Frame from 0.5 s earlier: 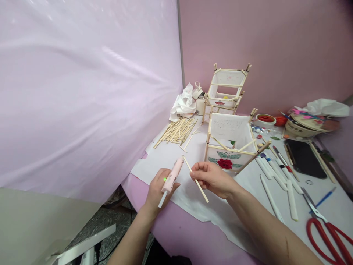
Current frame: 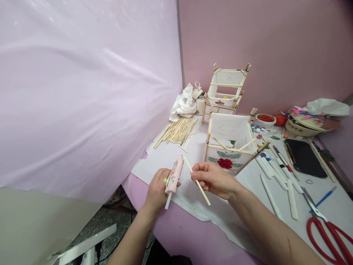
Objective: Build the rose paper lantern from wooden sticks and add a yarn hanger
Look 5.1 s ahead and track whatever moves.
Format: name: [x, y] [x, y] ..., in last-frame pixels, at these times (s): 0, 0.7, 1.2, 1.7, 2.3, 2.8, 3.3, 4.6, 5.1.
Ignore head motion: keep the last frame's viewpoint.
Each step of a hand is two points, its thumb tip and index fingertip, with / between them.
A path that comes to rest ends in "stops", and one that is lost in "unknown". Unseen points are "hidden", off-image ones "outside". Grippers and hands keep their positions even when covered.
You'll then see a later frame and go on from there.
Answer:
pink hot glue gun: [174, 175] [168, 183] [169, 186] [170, 185] [171, 183] [171, 184] [170, 185] [170, 187] [161, 175]
wooden stick: [196, 180] [220, 159] [225, 157] [226, 157] [226, 156] [226, 157] [225, 157] [227, 156] [249, 152]
left hand: [178, 182]/[175, 173] [162, 193]/[180, 198] [168, 194]/[184, 197] [168, 193]/[183, 191] [170, 191]/[181, 199] [170, 190]/[182, 195] [170, 191]/[181, 199] [171, 194]/[182, 195] [160, 178]/[174, 175]
right hand: [191, 175]/[194, 176] [217, 160]/[217, 161] [222, 157]/[223, 158] [221, 158]/[222, 157] [222, 157]/[223, 157] [222, 157]/[223, 157] [222, 157]/[223, 157] [228, 153]/[228, 155] [251, 151]/[248, 154]

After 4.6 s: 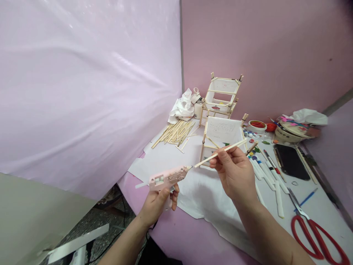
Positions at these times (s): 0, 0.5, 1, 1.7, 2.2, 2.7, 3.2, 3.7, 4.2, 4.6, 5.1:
pink hot glue gun: [168, 180] [160, 168] [159, 160] stops
wooden stick: [220, 153] [238, 150] [255, 102] [224, 123] [222, 127] [220, 130] [220, 131] [223, 130] [223, 130] [226, 130] [226, 132]
left hand: [167, 188]/[178, 190] [158, 173]/[171, 172] [162, 164]/[157, 161] [201, 115]/[199, 113] [199, 118]/[200, 116] [202, 120]/[203, 118] [202, 120]/[203, 118] [204, 119]/[204, 119] [216, 121]/[217, 123] [229, 128]/[232, 129] [229, 130]/[233, 133]
right hand: [220, 150]/[220, 153] [239, 148]/[237, 151] [255, 104]/[255, 109] [224, 125]/[225, 126] [223, 128]/[223, 130] [222, 130]/[222, 132] [222, 131]/[222, 133] [246, 115]/[240, 115] [256, 131]/[251, 130] [251, 137]/[246, 141] [251, 135]/[247, 142]

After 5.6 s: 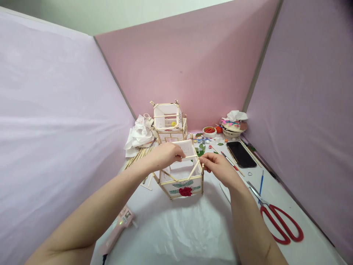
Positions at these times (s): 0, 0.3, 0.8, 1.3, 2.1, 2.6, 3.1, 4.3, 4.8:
left hand: [181, 158]/[186, 161] [178, 153]/[185, 152] [145, 162]/[147, 156] [161, 185]/[157, 169] [162, 183]/[163, 178] [162, 183]/[163, 179] [162, 183]/[163, 179] [158, 163]/[156, 140] [157, 160]/[157, 153]
right hand: [200, 158]/[199, 163] [200, 157]/[200, 162] [200, 151]/[197, 151] [186, 157]/[184, 158] [186, 159]/[187, 162] unknown

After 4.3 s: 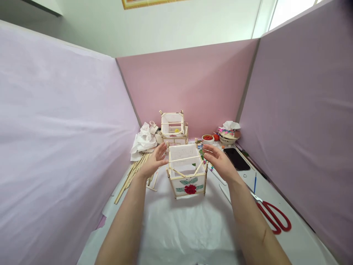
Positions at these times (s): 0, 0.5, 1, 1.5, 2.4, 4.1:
left hand: [168, 161]/[165, 142] [167, 159]/[167, 153] [170, 165]/[172, 156] stops
right hand: [205, 154]/[203, 146] [202, 157]/[201, 151] [204, 162]/[202, 154] [203, 164]/[202, 157] [203, 164]/[202, 157] [204, 163]/[198, 158]

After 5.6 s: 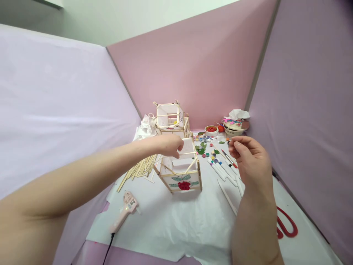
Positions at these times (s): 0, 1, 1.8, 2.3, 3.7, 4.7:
wooden stick: [180, 154] [167, 140] [173, 161] [173, 161] [175, 158] [180, 157]
rose paper lantern: [180, 167] [168, 157] [174, 176] [174, 176] [178, 177] [183, 174]
left hand: [179, 158]/[180, 153] [163, 142]/[165, 146] [174, 159]/[174, 153] [160, 200]/[156, 191] [163, 211]/[165, 197] [167, 208]/[167, 196]
right hand: [236, 143]/[233, 140] [245, 145]/[242, 142] [250, 147]/[247, 144] [207, 158]/[203, 152] [202, 213]/[200, 207] [201, 205]/[199, 197]

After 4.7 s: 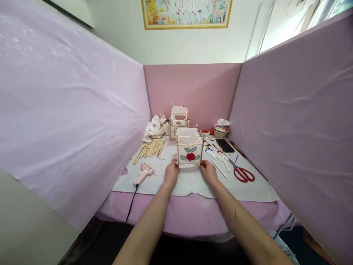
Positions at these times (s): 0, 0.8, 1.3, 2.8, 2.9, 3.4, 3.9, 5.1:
left hand: [178, 169]/[178, 161] [186, 174]/[183, 158] [185, 173]/[181, 161] [180, 167]/[179, 159] [180, 166]/[178, 158] [180, 162]/[176, 156] [178, 161]/[180, 163] [178, 170]/[178, 169]
right hand: [201, 167]/[200, 163] [203, 166]/[202, 157] [204, 166]/[203, 158] [202, 166]/[201, 160] [202, 164]/[202, 158] [203, 161]/[205, 157] [203, 161]/[204, 157] [201, 159]/[200, 155]

